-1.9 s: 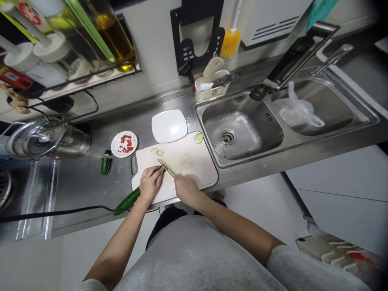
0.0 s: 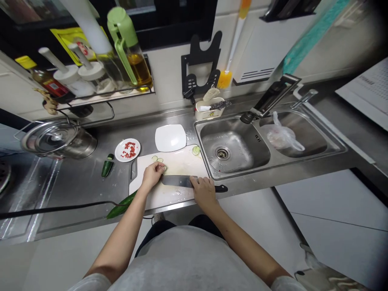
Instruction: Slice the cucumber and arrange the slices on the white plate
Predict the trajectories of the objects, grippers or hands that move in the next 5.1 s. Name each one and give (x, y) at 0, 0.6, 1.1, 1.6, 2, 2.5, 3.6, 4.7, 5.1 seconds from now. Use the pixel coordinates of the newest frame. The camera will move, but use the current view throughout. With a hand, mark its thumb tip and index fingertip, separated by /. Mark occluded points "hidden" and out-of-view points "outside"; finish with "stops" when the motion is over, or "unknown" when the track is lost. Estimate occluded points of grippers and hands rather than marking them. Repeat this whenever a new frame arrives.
kitchen knife with black handle: (187, 182) (187, 183) (181, 174) (171, 178) (169, 178) (169, 179) (166, 177) (167, 177) (171, 177)
left hand: (164, 167)/(164, 167) (161, 160)/(162, 158) (154, 171)/(156, 169) (159, 179)/(162, 174) (159, 179)/(162, 174) (159, 179)/(161, 175) (159, 179)/(161, 176) (159, 179)/(162, 176) (154, 175)/(155, 169)
right hand: (195, 184)/(191, 177) (196, 186)/(193, 180) (189, 183)/(188, 182) (177, 188)/(177, 187) (176, 190)/(176, 190) (177, 192)/(175, 192) (174, 192)/(171, 191) (174, 191)/(171, 189) (177, 188)/(177, 183)

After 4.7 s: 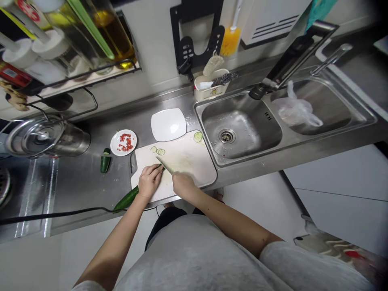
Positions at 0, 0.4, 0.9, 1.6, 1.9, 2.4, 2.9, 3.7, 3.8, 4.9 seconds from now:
kitchen knife with black handle: (169, 169) (173, 169) (187, 172) (193, 169) (192, 168) (181, 167) (171, 170) stops
thin cucumber slice: hidden hidden (172, 163) (168, 153) (165, 151) stops
left hand: (161, 171)/(163, 167) (155, 168)/(155, 162) (171, 162)/(172, 160) (163, 152)/(166, 153) (162, 149)/(164, 150) (158, 169)/(160, 166) (160, 171)/(163, 167) stops
right hand: (177, 183)/(174, 180) (181, 180)/(180, 174) (193, 180)/(189, 169) (201, 180)/(200, 171) (200, 179)/(199, 170) (189, 177)/(189, 177) (179, 180)/(181, 181) (179, 184)/(179, 184) (179, 184)/(178, 184) (179, 186)/(175, 183)

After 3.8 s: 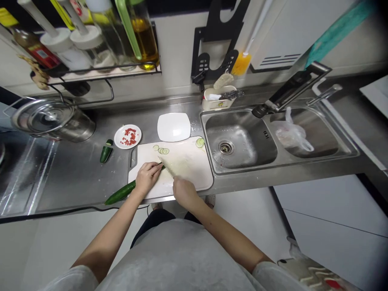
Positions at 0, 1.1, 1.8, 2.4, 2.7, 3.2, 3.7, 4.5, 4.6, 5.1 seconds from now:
kitchen knife with black handle: (170, 171) (169, 169) (169, 168) (177, 168) (189, 171) (190, 175) (193, 172) (180, 166) (179, 166) (172, 170)
thin cucumber slice: hidden hidden hidden hidden (175, 162) (173, 158) (169, 151) stops
left hand: (160, 169)/(163, 166) (160, 168)/(162, 166) (160, 169)/(163, 165) (154, 162)/(155, 156) (168, 158)/(169, 152) (170, 157)/(171, 158) (166, 148)/(168, 150) (158, 168)/(160, 163) stops
right hand: (176, 184)/(175, 184) (176, 186)/(173, 183) (175, 183)/(172, 181) (188, 179)/(185, 177) (197, 177)/(194, 166) (200, 181)/(198, 172) (201, 183)/(201, 173) (186, 175)/(186, 177) (184, 176)/(184, 177) (179, 182)/(178, 182)

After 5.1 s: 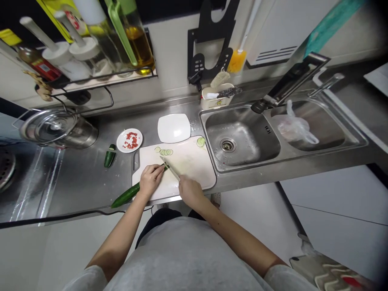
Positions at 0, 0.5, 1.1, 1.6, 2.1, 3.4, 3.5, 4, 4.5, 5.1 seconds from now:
kitchen knife with black handle: (174, 171) (173, 171) (171, 172) (171, 171) (169, 170) (170, 169) (170, 169) (173, 168) (186, 163) (193, 166)
left hand: (162, 170)/(165, 166) (162, 170)/(165, 166) (162, 170)/(164, 169) (162, 171)/(164, 169) (162, 171)/(164, 170) (163, 171)/(166, 167) (163, 171)/(166, 167) (163, 170)/(165, 166) (169, 156)/(169, 151) (171, 153)/(172, 153)
right hand: (182, 182)/(181, 183) (182, 186)/(179, 185) (180, 189)/(177, 186) (179, 188)/(176, 185) (178, 186)/(175, 183) (178, 183)/(176, 181) (178, 182)/(176, 180) (180, 178)/(179, 175) (195, 171)/(190, 159) (202, 176)/(198, 164)

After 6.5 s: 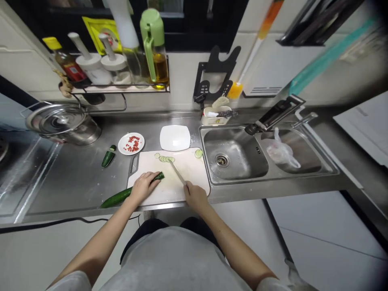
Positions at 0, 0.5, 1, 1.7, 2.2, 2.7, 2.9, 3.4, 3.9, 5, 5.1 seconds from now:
kitchen knife with black handle: (179, 175) (170, 180) (169, 179) (170, 181) (167, 180) (165, 177) (166, 178) (166, 178) (166, 177) (185, 186) (186, 186)
left hand: (159, 179)/(160, 172) (157, 178)/(160, 173) (157, 178)/(160, 172) (157, 178)/(160, 172) (156, 178)/(160, 173) (156, 178)/(160, 173) (157, 178)/(160, 173) (156, 178)/(160, 173) (157, 178)/(161, 173) (175, 175)/(175, 174) (174, 172)/(174, 172)
right hand: (186, 185)/(186, 184) (175, 192)/(175, 193) (174, 193)/(173, 194) (174, 195)/(172, 196) (173, 197)/(171, 194) (171, 194)/(169, 192) (172, 194)/(169, 192) (171, 194)/(168, 192) (170, 192)/(167, 190) (190, 197)/(188, 185) (191, 198)/(189, 186)

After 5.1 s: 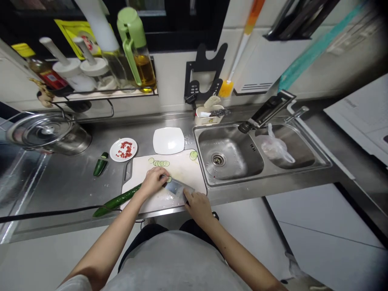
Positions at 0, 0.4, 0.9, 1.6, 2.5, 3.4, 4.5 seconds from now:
kitchen knife with black handle: (181, 190) (185, 189) (178, 182) (162, 184) (160, 185) (161, 182) hidden
thin cucumber slice: (169, 179) (169, 165) stops
left hand: (168, 176)/(169, 177) (168, 163)/(169, 164) (153, 170)/(153, 168) (152, 182)/(155, 178) stops
right hand: (187, 202)/(185, 189) (191, 202)/(189, 191) (184, 196)/(184, 197) (168, 197)/(168, 197) (166, 203)/(165, 198) (168, 200)/(165, 197) unknown

